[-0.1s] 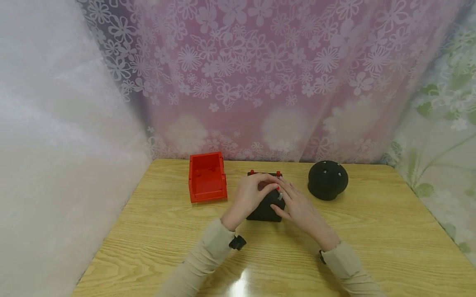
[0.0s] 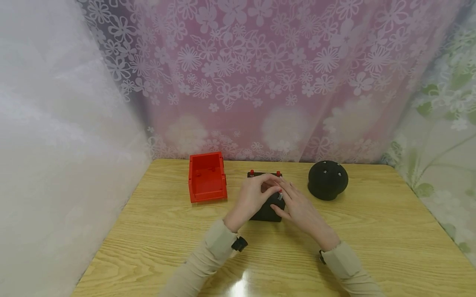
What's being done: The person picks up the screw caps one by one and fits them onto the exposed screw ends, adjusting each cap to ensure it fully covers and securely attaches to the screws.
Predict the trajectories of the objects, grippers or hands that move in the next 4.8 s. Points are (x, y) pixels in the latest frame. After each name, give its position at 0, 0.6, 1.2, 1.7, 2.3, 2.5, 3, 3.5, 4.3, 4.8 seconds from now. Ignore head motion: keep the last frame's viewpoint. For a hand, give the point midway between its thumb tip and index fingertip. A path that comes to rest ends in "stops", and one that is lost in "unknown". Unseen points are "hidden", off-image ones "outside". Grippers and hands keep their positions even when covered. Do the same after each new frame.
left hand: (285, 184) (289, 189) (288, 189) (288, 193) (279, 182) (268, 178) (259, 187) (260, 192) (259, 192) (258, 189)

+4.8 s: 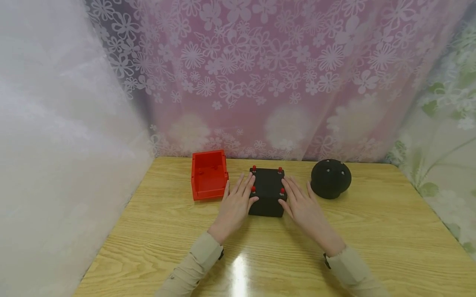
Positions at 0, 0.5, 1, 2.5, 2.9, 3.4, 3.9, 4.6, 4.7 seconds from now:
black cube block with screws: (267, 192) (266, 189) (265, 184) (265, 173) stops
right hand: (285, 190) (284, 186) (283, 182) (282, 171) (282, 169) (282, 168) (286, 172) (296, 184) (301, 184)

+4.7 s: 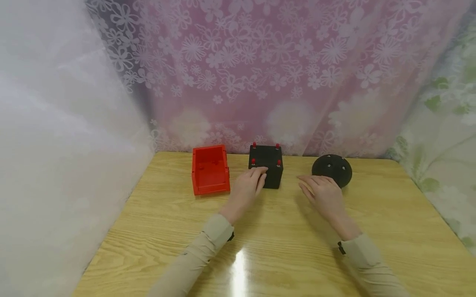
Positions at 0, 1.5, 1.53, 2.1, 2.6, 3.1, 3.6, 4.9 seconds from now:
black round block with screws: (332, 174) (332, 175) (332, 175) (332, 175) (332, 177) (329, 179) (327, 181) (323, 186)
left hand: (272, 173) (329, 164) stops
right hand: (302, 179) (345, 165) (345, 165) (345, 166) (345, 167) (343, 169) (341, 172) (335, 177)

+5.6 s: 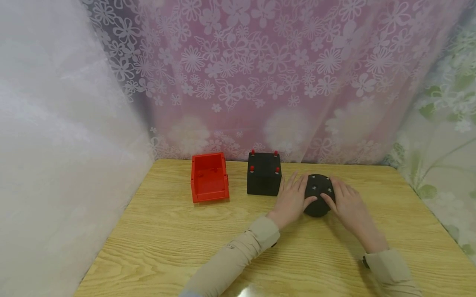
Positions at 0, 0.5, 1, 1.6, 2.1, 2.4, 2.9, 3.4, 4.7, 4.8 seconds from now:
black round block with screws: (318, 196) (317, 198) (317, 198) (313, 201) (309, 202) (307, 204) (301, 205) (296, 206) (280, 206) (279, 206)
left hand: (316, 185) (315, 188) (316, 188) (312, 191) (309, 193) (306, 194) (300, 196) (294, 197) (278, 199) (277, 199)
right hand: (330, 186) (328, 190) (330, 191) (325, 194) (322, 196) (320, 197) (313, 198) (308, 198) (292, 199) (290, 199)

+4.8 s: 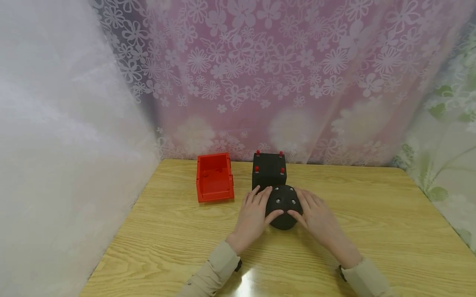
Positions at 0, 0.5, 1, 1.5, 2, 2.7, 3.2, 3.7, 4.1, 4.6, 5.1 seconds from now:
black round block with screws: (283, 207) (278, 207) (273, 206) stops
left hand: (282, 199) (277, 199) (271, 199) (269, 198) (265, 194) (235, 162) (224, 160) (219, 170) (217, 173) (220, 170) (223, 173)
right hand: (295, 200) (291, 200) (285, 199) stops

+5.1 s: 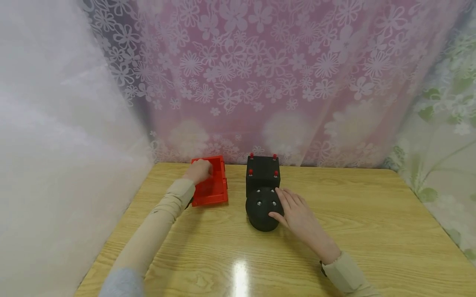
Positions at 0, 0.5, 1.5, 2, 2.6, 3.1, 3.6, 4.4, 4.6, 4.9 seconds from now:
small red screw cap: hidden (212, 179) (234, 183) (244, 186) (256, 188) stops
left hand: (217, 176) (220, 178) (238, 182) (249, 183) (261, 184) (264, 185) (264, 188) (249, 177) (242, 172) (232, 163)

